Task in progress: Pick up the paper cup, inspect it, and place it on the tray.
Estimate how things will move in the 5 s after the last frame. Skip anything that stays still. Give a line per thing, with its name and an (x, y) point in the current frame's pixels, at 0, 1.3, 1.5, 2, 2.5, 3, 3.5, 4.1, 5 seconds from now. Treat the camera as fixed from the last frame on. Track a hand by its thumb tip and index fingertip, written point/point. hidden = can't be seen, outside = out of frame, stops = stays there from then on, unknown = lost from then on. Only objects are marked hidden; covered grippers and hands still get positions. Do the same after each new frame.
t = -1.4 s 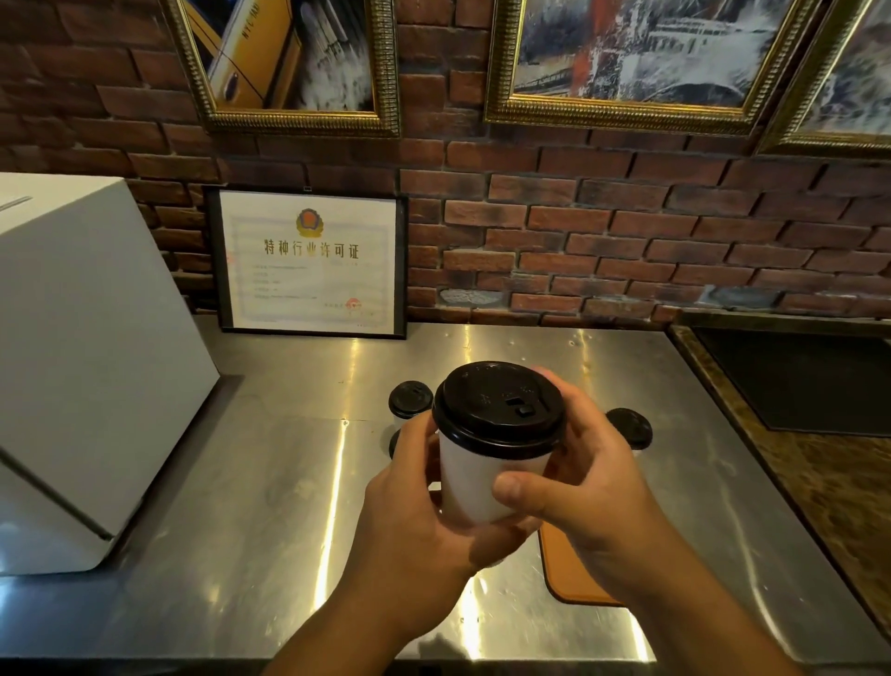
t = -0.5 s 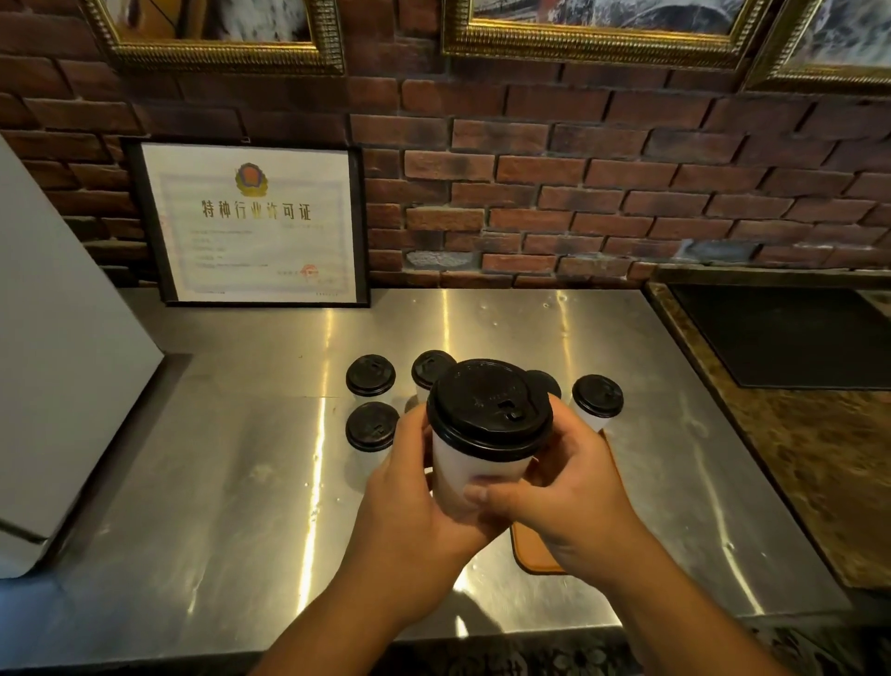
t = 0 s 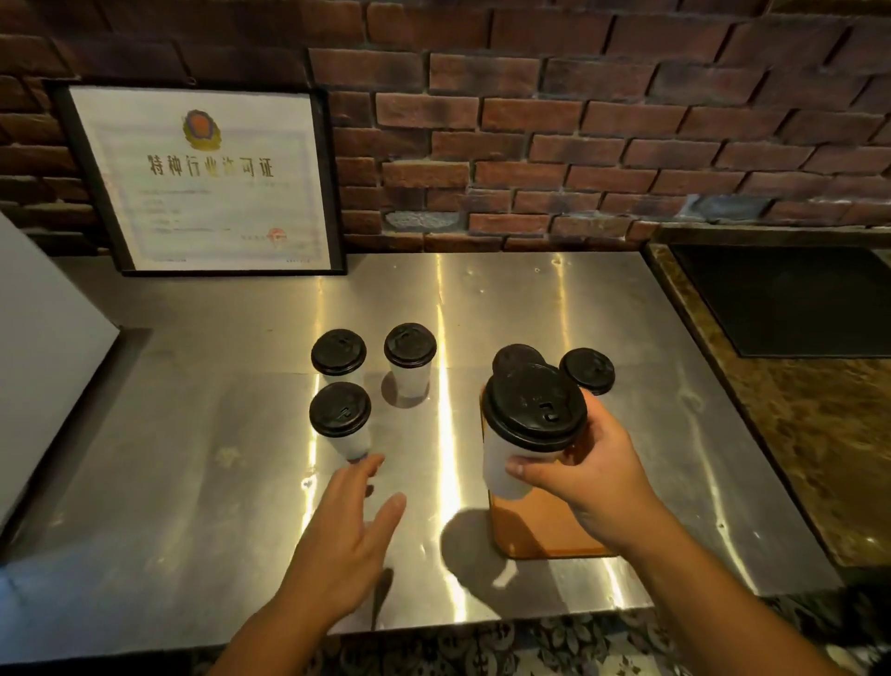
white paper cup with black lid: (344, 421) (344, 421) (344, 421) (344, 421) (344, 421) (343, 420) (349, 422) (296, 444) (165, 650)
left hand: (400, 487)/(387, 449) (383, 554)/(321, 497) (371, 559)/(322, 494) (355, 565)/(316, 499) (355, 568)/(316, 497) (355, 570)/(316, 498) (362, 513)/(323, 454) (319, 546)/(289, 401) outside/(143, 557)
right hand: (506, 463)/(529, 387) (510, 461)/(530, 412) (542, 490)/(556, 472) (365, 460)/(389, 421) (334, 442)/(355, 390) (338, 446)/(352, 402) (344, 442)/(361, 393) (282, 502)/(338, 384) outside/(259, 515)

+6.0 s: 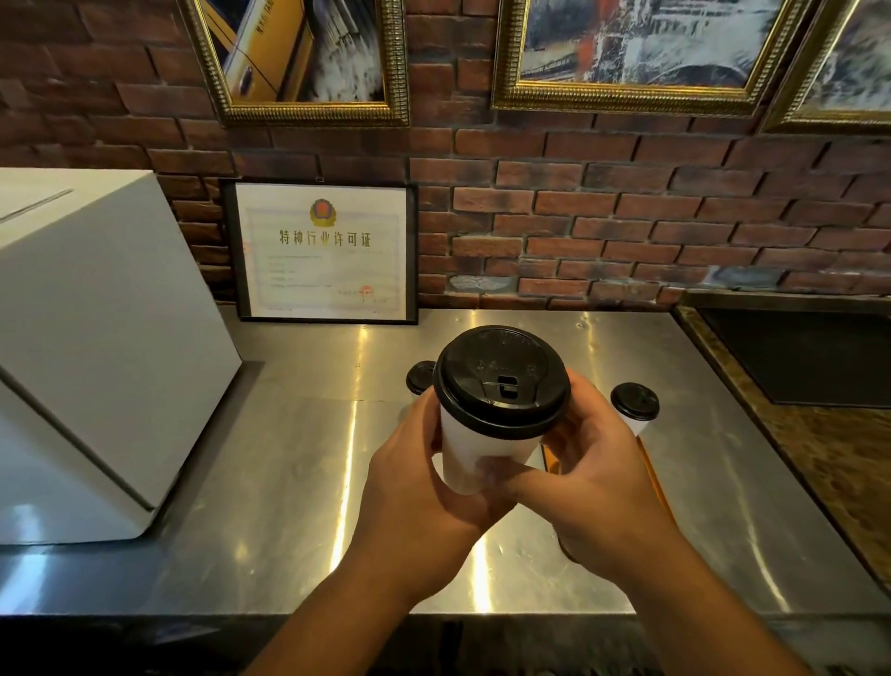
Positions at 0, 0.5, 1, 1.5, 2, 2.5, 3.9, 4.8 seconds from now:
white paper cup with black lid: (497, 413) (499, 408) (500, 405) (500, 406) (496, 404) (488, 399) (498, 397) (502, 385)
left hand: (525, 491)/(476, 396) (534, 487)/(479, 388) (541, 488)/(471, 374) (551, 501)/(474, 368) (555, 501)/(464, 360) (546, 496)/(454, 353) (553, 483)/(450, 344) (543, 473)/(480, 354)
right hand: (473, 484)/(509, 381) (475, 474)/(510, 361) (477, 463)/(510, 359) (486, 439)/(514, 349) (479, 444)/(517, 349) (476, 438)/(508, 348) (489, 431)/(521, 350) (484, 435)/(532, 343)

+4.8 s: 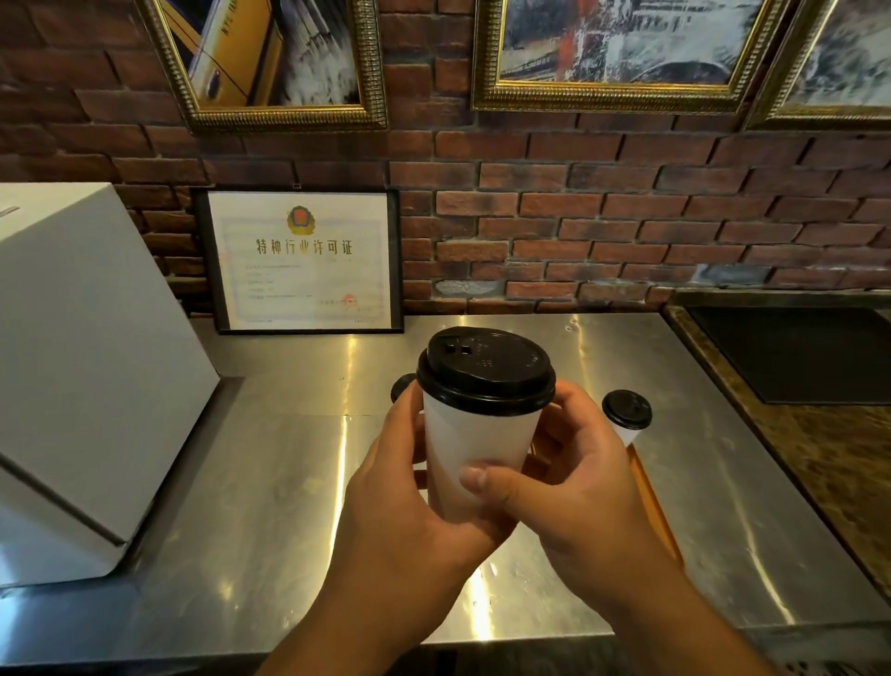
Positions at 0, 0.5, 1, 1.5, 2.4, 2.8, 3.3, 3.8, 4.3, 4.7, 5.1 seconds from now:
white paper cup with black lid: (482, 424) (480, 417) (493, 423) (513, 441) (526, 440) (522, 433) (527, 432) (522, 432) (522, 435) (521, 430) (513, 425)
left hand: (530, 521)/(456, 391) (530, 509)/(449, 383) (528, 516)/(470, 407) (558, 537)/(485, 410) (579, 538)/(488, 398) (570, 532)/(484, 397) (582, 537)/(481, 388) (583, 533)/(486, 389) (595, 536)/(480, 387) (590, 531)/(474, 383) (579, 532)/(475, 382)
right hand: (462, 486)/(513, 378) (452, 494)/(505, 377) (468, 504)/(507, 386) (485, 523)/(527, 401) (508, 526)/(536, 390) (509, 508)/(537, 383) (509, 487)/(544, 375) (516, 486)/(549, 369) (499, 492)/(552, 377) (493, 494)/(545, 373) (492, 473)/(537, 373)

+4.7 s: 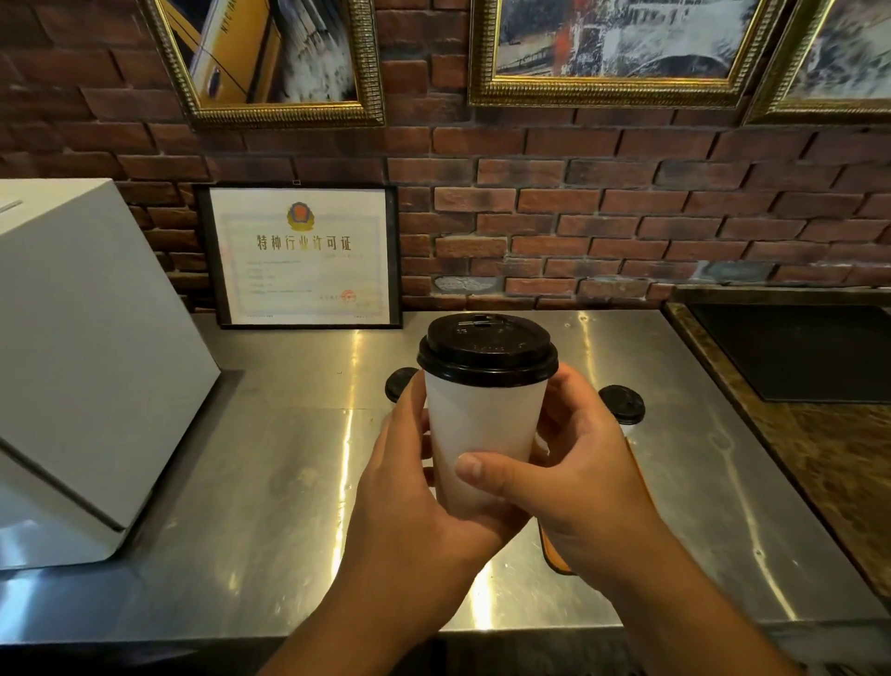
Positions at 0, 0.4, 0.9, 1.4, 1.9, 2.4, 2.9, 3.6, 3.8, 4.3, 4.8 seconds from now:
white paper cup with black lid: (484, 414) (477, 409) (475, 404) (471, 404) (470, 400) (469, 396) (480, 401) (486, 405) (486, 408) stops
left hand: (547, 512)/(442, 369) (539, 514)/(443, 368) (536, 516)/(433, 366) (532, 500)/(425, 359) (527, 500)/(429, 360) (520, 485)/(422, 351) (532, 496)/(438, 362) (538, 501)/(441, 364) (538, 502)/(442, 367) (534, 500)/(445, 371) (532, 506)/(446, 369)
right hand: (453, 475)/(511, 359) (454, 455)/(503, 359) (453, 449)/(497, 354) (461, 439)/(494, 355) (458, 440)/(487, 352) (460, 433)/(493, 347) (471, 436)/(498, 352) (478, 432)/(507, 352) (481, 436)/(506, 355) (472, 447)/(498, 355) (471, 476)/(495, 363)

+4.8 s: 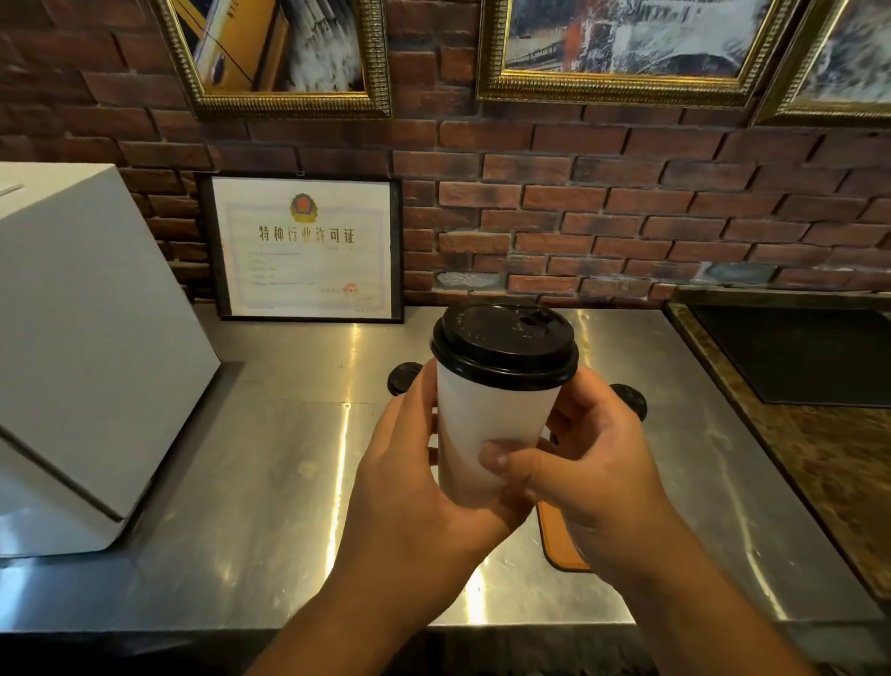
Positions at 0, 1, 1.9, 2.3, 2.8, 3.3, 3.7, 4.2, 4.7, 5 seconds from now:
left hand: (547, 503)/(461, 363) (542, 499)/(461, 374) (542, 492)/(464, 366) (534, 483)/(462, 360) (542, 486)/(463, 355) (553, 504)/(469, 358) (562, 504)/(462, 351) (566, 506)/(462, 349) (561, 493)/(471, 353) (550, 475)/(472, 354)
right hand: (488, 471)/(512, 359) (454, 489)/(514, 370) (463, 479)/(513, 368) (459, 472)/(511, 359) (470, 451)/(518, 346) (482, 440)/(518, 345) (489, 441)/(528, 345) (500, 442)/(530, 347) (510, 426)/(538, 350) (504, 433)/(541, 354)

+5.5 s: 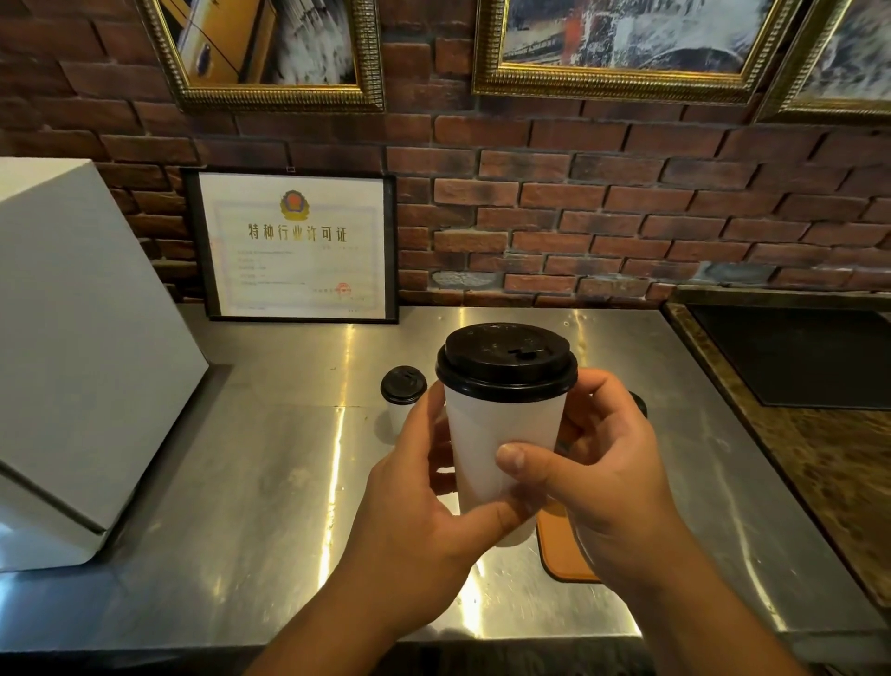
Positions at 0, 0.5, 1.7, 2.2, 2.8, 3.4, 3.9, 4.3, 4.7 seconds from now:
white paper cup with black lid: (504, 431) (500, 444) (502, 441) (500, 441) (495, 437) (492, 445) (490, 436) (505, 431) (527, 426)
left hand: (544, 504)/(466, 383) (545, 514)/(470, 382) (536, 509)/(471, 384) (534, 509)/(473, 388) (538, 510)/(461, 379) (530, 513)/(456, 394) (530, 494)/(451, 379) (540, 498)/(473, 383) (561, 496)/(489, 382)
right hand: (500, 468)/(538, 377) (567, 392)/(519, 358) (580, 296)/(466, 335) (568, 304)/(471, 340) (496, 412)/(523, 313) (492, 428)/(522, 329) (479, 441)/(509, 350) (486, 452)/(508, 372) (519, 453)/(528, 365)

